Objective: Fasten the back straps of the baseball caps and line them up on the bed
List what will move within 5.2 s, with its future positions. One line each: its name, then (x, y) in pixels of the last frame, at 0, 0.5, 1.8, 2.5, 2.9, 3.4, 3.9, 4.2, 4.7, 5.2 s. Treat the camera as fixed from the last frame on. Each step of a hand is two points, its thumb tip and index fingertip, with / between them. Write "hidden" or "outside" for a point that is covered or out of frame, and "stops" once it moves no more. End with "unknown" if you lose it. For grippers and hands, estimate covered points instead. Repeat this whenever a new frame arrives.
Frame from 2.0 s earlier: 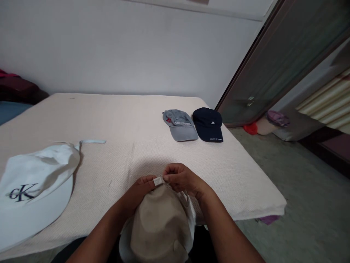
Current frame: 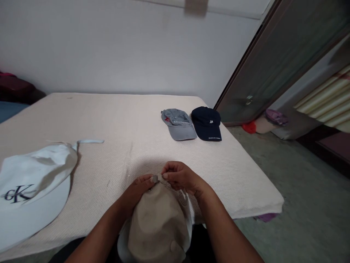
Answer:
right hand: (163, 176)/(164, 174) (163, 177)/(164, 175) (160, 176)/(163, 177) (160, 181)/(160, 179) (161, 181)/(158, 177) (159, 179)/(156, 176) (161, 171)/(158, 177) (166, 177)/(164, 176) (166, 177)/(164, 173) (161, 177)/(159, 172)

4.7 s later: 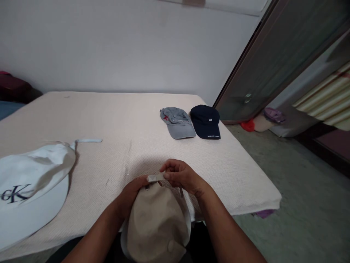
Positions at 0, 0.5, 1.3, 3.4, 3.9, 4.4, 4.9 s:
beige baseball cap: (156, 221) (156, 221) (157, 224) (129, 183) (127, 156) (148, 123) (147, 124)
left hand: (153, 178)/(157, 183) (153, 178)/(158, 182) (149, 173)/(161, 183) (97, 162)/(105, 156) (89, 160)/(99, 156) (107, 163)/(108, 162) (68, 171)/(70, 169)
right hand: (165, 175)/(163, 171) (160, 175)/(158, 171) (156, 182)/(154, 178) (152, 163)/(145, 167) (150, 156)/(147, 151) (157, 127)/(160, 128) (147, 153)/(148, 151)

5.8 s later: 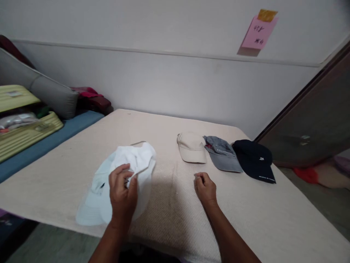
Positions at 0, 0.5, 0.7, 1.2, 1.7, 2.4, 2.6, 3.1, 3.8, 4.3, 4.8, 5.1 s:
white CK baseball cap: (131, 175) (185, 201) (196, 202) (225, 229) (220, 241) (233, 262) (233, 262) (232, 262) outside outside outside outside
left hand: (135, 176)/(134, 175) (195, 210)/(201, 213) (210, 218)/(216, 221) (203, 189)/(210, 197) (204, 202)/(208, 194) (223, 209)/(226, 208) (227, 210)/(228, 212) (225, 209)/(229, 212) (231, 212)/(229, 214) (232, 211)/(230, 214) (237, 220)/(235, 227) (235, 219)/(237, 229)
right hand: (198, 177)/(197, 175) (215, 187)/(200, 183) (223, 190)/(215, 184) (256, 210)/(242, 206) (253, 240)/(242, 227) (253, 205)/(247, 212) (244, 210)/(242, 219) (240, 212)/(240, 220) (240, 215)/(240, 224) (242, 218)/(242, 227) (247, 227)/(248, 236) (246, 225)/(241, 229)

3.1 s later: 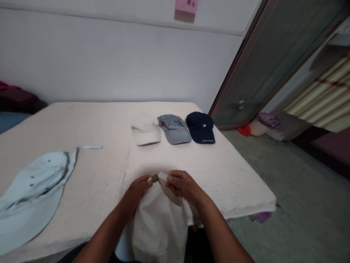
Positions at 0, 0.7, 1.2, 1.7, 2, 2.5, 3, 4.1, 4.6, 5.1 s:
white CK baseball cap: (160, 223) (160, 224) (159, 226) (159, 229) (158, 229) (159, 230) (158, 230) (158, 231) (158, 223) (161, 225)
left hand: (154, 181)/(159, 181) (157, 181)/(160, 183) (158, 180)/(160, 183) (161, 187)/(159, 193) (159, 186)/(161, 194) (160, 185)/(162, 195) (160, 185)/(162, 194) (162, 189)/(162, 198) (151, 180)/(158, 181) (157, 186)/(163, 187)
right hand: (167, 178)/(169, 185) (166, 181)/(167, 188) (166, 183)/(168, 190) (168, 189)/(170, 196) (166, 188)/(165, 193) (169, 186)/(168, 189) (167, 186)/(169, 190) (165, 189)/(167, 195) (169, 178)/(170, 187) (167, 180)/(170, 187)

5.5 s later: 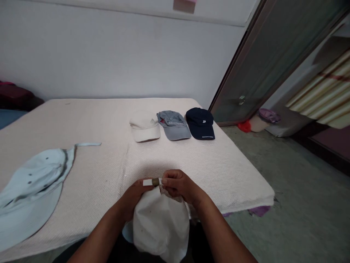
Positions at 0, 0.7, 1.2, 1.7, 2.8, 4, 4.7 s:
white CK baseball cap: (161, 223) (160, 222) (160, 221) (162, 222) (154, 195) (203, 166) (207, 169)
light blue baseball cap: (30, 191) (30, 191) (30, 191) (30, 191) (30, 191) (30, 191) outside
left hand: (158, 185)/(161, 186) (156, 178)/(162, 181) (157, 179)/(160, 186) (158, 181)/(163, 186) unknown
right hand: (162, 180)/(167, 185) (161, 179)/(165, 184) (161, 180)/(165, 186) (164, 182)/(168, 187) (191, 187)/(187, 184) (223, 162)/(220, 154) (142, 174)/(136, 175)

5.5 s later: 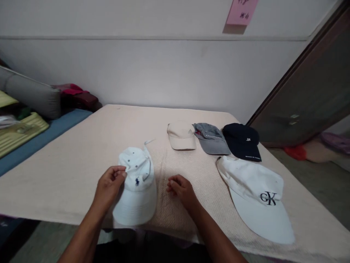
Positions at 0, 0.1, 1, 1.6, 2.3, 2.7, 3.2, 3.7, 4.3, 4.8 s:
light blue baseball cap: (136, 184) (150, 189) (246, 213) (229, 214) (234, 228) (236, 230) (252, 234) (249, 230) (241, 231) (242, 233)
left hand: (128, 173)/(126, 169) (140, 175)/(138, 172) unknown
right hand: (171, 181)/(169, 182) (176, 175)/(171, 177) (216, 182)/(207, 179) (220, 204)/(211, 190) (222, 195)/(216, 183) (229, 175)/(225, 171) (212, 180)/(205, 184) (216, 181)/(209, 183) (209, 187)/(207, 194) (210, 193)/(211, 202)

